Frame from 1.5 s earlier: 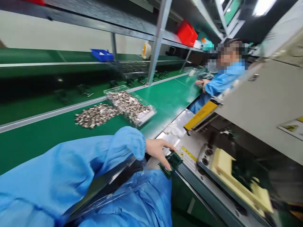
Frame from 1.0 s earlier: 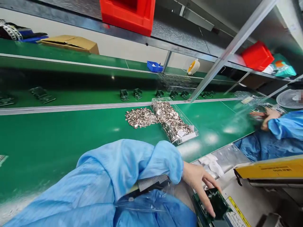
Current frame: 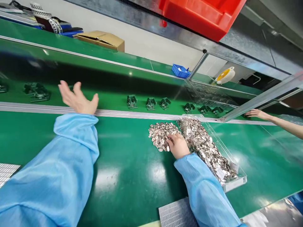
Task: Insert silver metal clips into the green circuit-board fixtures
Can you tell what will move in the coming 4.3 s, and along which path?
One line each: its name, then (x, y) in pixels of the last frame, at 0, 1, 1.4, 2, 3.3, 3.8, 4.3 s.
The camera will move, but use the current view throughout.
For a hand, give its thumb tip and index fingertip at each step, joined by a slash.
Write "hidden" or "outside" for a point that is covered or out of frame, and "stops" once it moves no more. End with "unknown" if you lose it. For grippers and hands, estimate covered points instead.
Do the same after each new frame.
green plastic fixture: hidden (140, 160) (138, 165) (180, 211) (177, 219) outside outside
small silver metal clip: hidden (198, 186) (200, 218) (186, 224) hidden hidden hidden
left hand: (102, 97)/(84, 86) (137, 170)/(134, 167) (136, 179)/(142, 146) outside/(181, 198) (176, 218)/(178, 202) outside/(183, 216) outside/(199, 223)
right hand: (169, 140)/(166, 138) (200, 187)/(193, 181) (205, 226)/(199, 217) (189, 225)/(194, 219) (182, 225)/(189, 221) outside outside

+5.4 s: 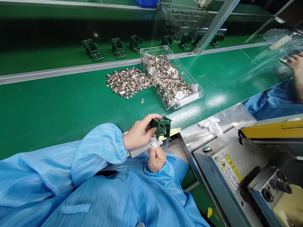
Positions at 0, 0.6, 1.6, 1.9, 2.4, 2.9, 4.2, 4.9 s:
green plastic fixture: (161, 127) (158, 126) (158, 130) (159, 130) (159, 131) (167, 147) outside hidden
green plastic fixture: hidden hidden hidden hidden hidden hidden (210, 180) (195, 144)
left hand: (156, 130)/(161, 118) (155, 129)/(159, 117) (152, 132)/(158, 121) (152, 132)/(159, 122) (153, 133)/(159, 124) (162, 146)/(170, 135) (203, 183)/(218, 169) (181, 159)/(208, 137)
right hand: (152, 148)/(146, 155) (158, 152)/(155, 153) (158, 133)/(156, 132) (158, 130)/(158, 131) (159, 131)/(160, 134) (165, 156)/(180, 134) unknown

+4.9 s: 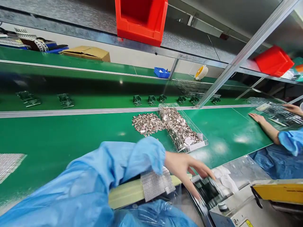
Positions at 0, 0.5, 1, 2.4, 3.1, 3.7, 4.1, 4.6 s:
green plastic fixture: (207, 191) (110, 97) (118, 98) stops
green plastic fixture: (65, 100) (65, 100) (65, 100) (145, 161) (152, 170) (151, 172) (154, 182) (171, 168)
left hand: (197, 204)/(216, 185) (113, 100)/(106, 93) (81, 96)/(59, 89) (149, 171)/(147, 154) (149, 173)/(154, 161) (149, 172)/(153, 164) (153, 182)/(156, 172) (168, 169)/(171, 160)

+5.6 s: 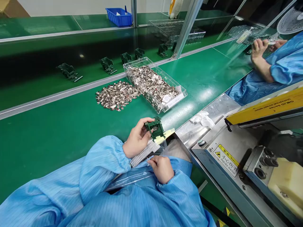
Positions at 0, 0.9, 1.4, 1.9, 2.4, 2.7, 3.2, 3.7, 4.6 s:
green plastic fixture: hidden hidden hidden outside (215, 173) (208, 172) (203, 159) (58, 80) (68, 78)
green plastic fixture: (155, 128) (154, 138) (214, 191) hidden outside outside hidden hidden hidden
left hand: (153, 131)/(153, 122) (151, 139)/(155, 129) (186, 172)/(207, 154) outside (204, 174)/(213, 154) (200, 178)/(211, 159) (205, 169)/(213, 151) (59, 82)/(43, 73) outside
right hand: (149, 158)/(150, 166) (155, 136)/(159, 140) (206, 208)/(226, 174) unknown

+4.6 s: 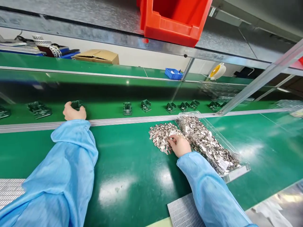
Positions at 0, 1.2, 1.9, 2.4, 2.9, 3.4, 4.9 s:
green plastic fixture: (76, 106) (140, 166) (183, 200) (185, 207) (184, 209) outside (224, 216)
small silver metal clip: (169, 138) (201, 186) (186, 210) hidden hidden hidden hidden
left hand: (85, 106)/(71, 103) (140, 173)/(142, 148) (187, 215)/(182, 188) (181, 211)/(183, 190) (181, 209)/(180, 189) (188, 223)/(188, 203) (218, 217)/(212, 195)
right hand: (171, 140)/(170, 138) (202, 185)/(199, 188) (189, 210)/(186, 212) (186, 208)/(186, 215) (185, 210)/(187, 213) (195, 226)/outside outside

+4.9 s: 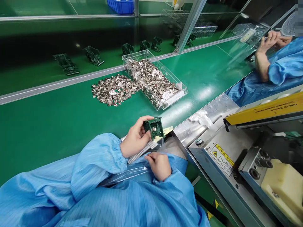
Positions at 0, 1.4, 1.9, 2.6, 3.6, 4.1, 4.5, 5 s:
green plastic fixture: hidden outside outside outside (196, 163) (191, 165) (49, 68) (33, 64)
green plastic fixture: (154, 129) (162, 147) (185, 166) hidden outside outside hidden hidden
left hand: (153, 132)/(153, 120) (160, 147)/(163, 133) (181, 167)/(184, 148) outside (194, 170)/(206, 157) (184, 171)/(203, 156) (56, 73)/(37, 62) (32, 66)/(2, 54)
right hand: (146, 154)/(146, 160) (167, 148)/(173, 131) (179, 176)/(195, 147) unknown

